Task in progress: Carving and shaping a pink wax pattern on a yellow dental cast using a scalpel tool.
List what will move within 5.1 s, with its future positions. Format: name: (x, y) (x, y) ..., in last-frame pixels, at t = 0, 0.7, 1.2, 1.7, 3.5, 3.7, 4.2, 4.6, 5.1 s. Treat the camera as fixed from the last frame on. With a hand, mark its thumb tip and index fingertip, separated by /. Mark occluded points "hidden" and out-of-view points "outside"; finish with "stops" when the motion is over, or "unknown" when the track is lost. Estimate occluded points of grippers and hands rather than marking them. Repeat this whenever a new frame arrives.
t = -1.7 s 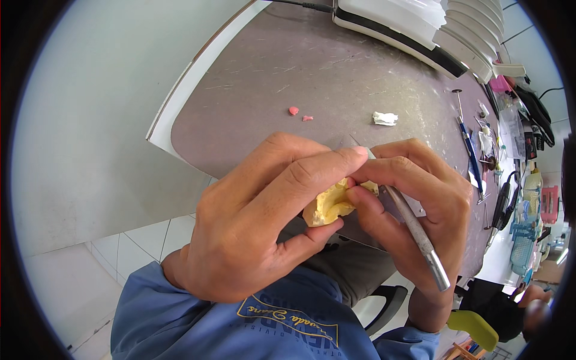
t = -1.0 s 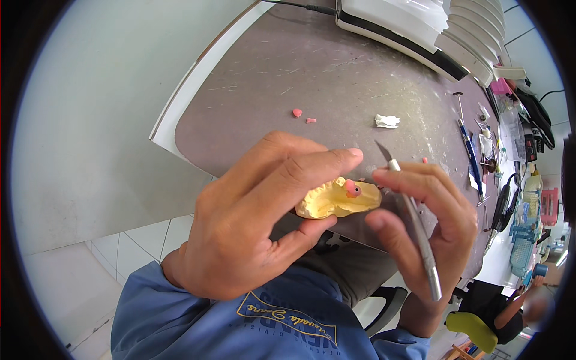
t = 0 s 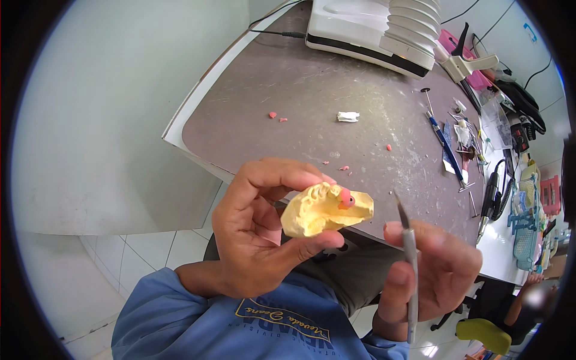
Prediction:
yellow dental cast with pink wax: (324, 210) (331, 234) (327, 221) (326, 227) (339, 234) (338, 235) (335, 231) (336, 230) (342, 237)
metal scalpel: (410, 264) (403, 289) (413, 274) (394, 290) (421, 292) (418, 290) (419, 285) (420, 284) (435, 262)
left hand: (339, 248)/(309, 179) (351, 268)/(310, 201) (344, 254)/(311, 191) (344, 251)/(302, 205) (321, 270)/(333, 196) (320, 278)/(332, 197) (323, 273)/(325, 194) (325, 269)/(324, 195) (346, 290)/(330, 193)
right hand: (391, 254)/(421, 239) (373, 284)/(390, 261) (397, 263)/(420, 236) (367, 281)/(393, 261) (391, 287)/(416, 275) (381, 283)/(409, 272) (378, 279)/(407, 268) (379, 278)/(407, 265) (398, 244)/(421, 224)

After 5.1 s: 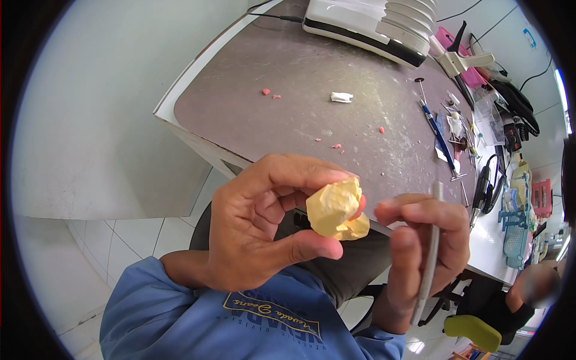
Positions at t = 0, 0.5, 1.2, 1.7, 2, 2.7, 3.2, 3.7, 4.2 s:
yellow dental cast with pink wax: (337, 209) (348, 221) (336, 216) (336, 226) (339, 231) (339, 232) (343, 220) (351, 230) (350, 203)
metal scalpel: (433, 241) (414, 231) (421, 271) (405, 275) (407, 276) (432, 258) (449, 244) (416, 239) (435, 230)
left hand: (343, 265)/(326, 164) (339, 269)/(337, 184) (339, 269)/(312, 176) (345, 279)/(314, 187) (348, 284)/(320, 193) (349, 280)/(318, 196) (343, 278)/(318, 181) (351, 264)/(355, 198) (339, 212)/(356, 168)
right hand: (394, 222)/(418, 202) (355, 219)/(381, 209) (380, 279)/(403, 245) (365, 272)/(400, 255) (368, 272)/(403, 253) unknown

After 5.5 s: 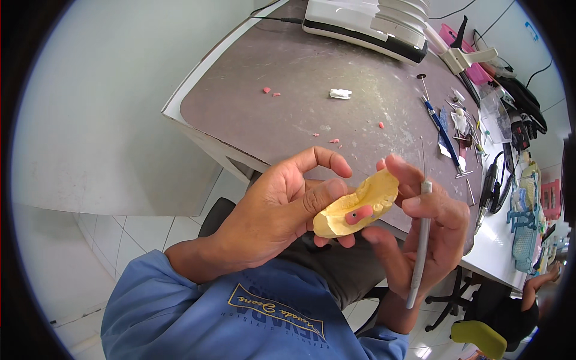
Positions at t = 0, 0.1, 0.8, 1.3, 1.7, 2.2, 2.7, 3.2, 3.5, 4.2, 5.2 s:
yellow dental cast with pink wax: (359, 206) (363, 211) (378, 211) (373, 214) (372, 213) (374, 213) (372, 216) (363, 214) (363, 217) (375, 204) (373, 224)
metal scalpel: (424, 227) (430, 232) (420, 239) (410, 242) (410, 242) (411, 242) (423, 240) (407, 243) (411, 243) (426, 277) (382, 270)
left hand: (338, 174)/(349, 176) (341, 177)/(354, 180) (361, 238)/(359, 185) (356, 242)/(359, 200) unknown
right hand: (351, 246)/(412, 200) (350, 247)/(412, 208) (362, 233)/(397, 205) (363, 228)/(380, 210) (363, 235)/(379, 212) (360, 232)/(382, 210) (372, 248)/(398, 210) (358, 223)/(376, 206) (362, 225)/(378, 209) (417, 297)/(436, 259) (356, 266)/(382, 271)

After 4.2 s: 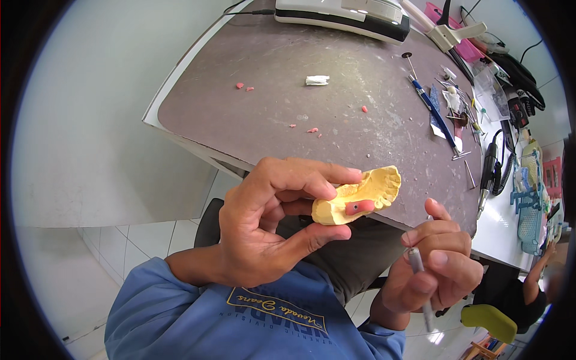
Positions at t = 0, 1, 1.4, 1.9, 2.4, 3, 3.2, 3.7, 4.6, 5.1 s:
yellow dental cast with pink wax: (358, 196) (355, 218) (357, 215) (357, 220) (359, 222) (363, 212) (366, 204) (369, 208) (373, 210) (378, 205)
metal scalpel: (419, 274) (372, 267) (438, 263) (413, 217) (417, 216) (415, 214) (431, 222) (437, 223) (440, 228) (444, 206)
left hand: (342, 236)/(326, 177) (351, 280)/(343, 209) (351, 272)/(344, 209) (352, 263)/(351, 216) (355, 270)/(356, 223) (358, 238)/(346, 222) (353, 234)/(344, 215) (353, 239)/(352, 213) (349, 243)/(351, 204) (340, 234)/(346, 192)
right hand: (410, 297)/(431, 253) (344, 264)/(369, 269) (391, 267)/(422, 253) (351, 246)/(372, 207) (370, 248)/(380, 209) (348, 251)/(375, 204) (357, 261)/(398, 197) (358, 239)/(409, 196) (358, 233)/(412, 206) (393, 229)/(423, 161)

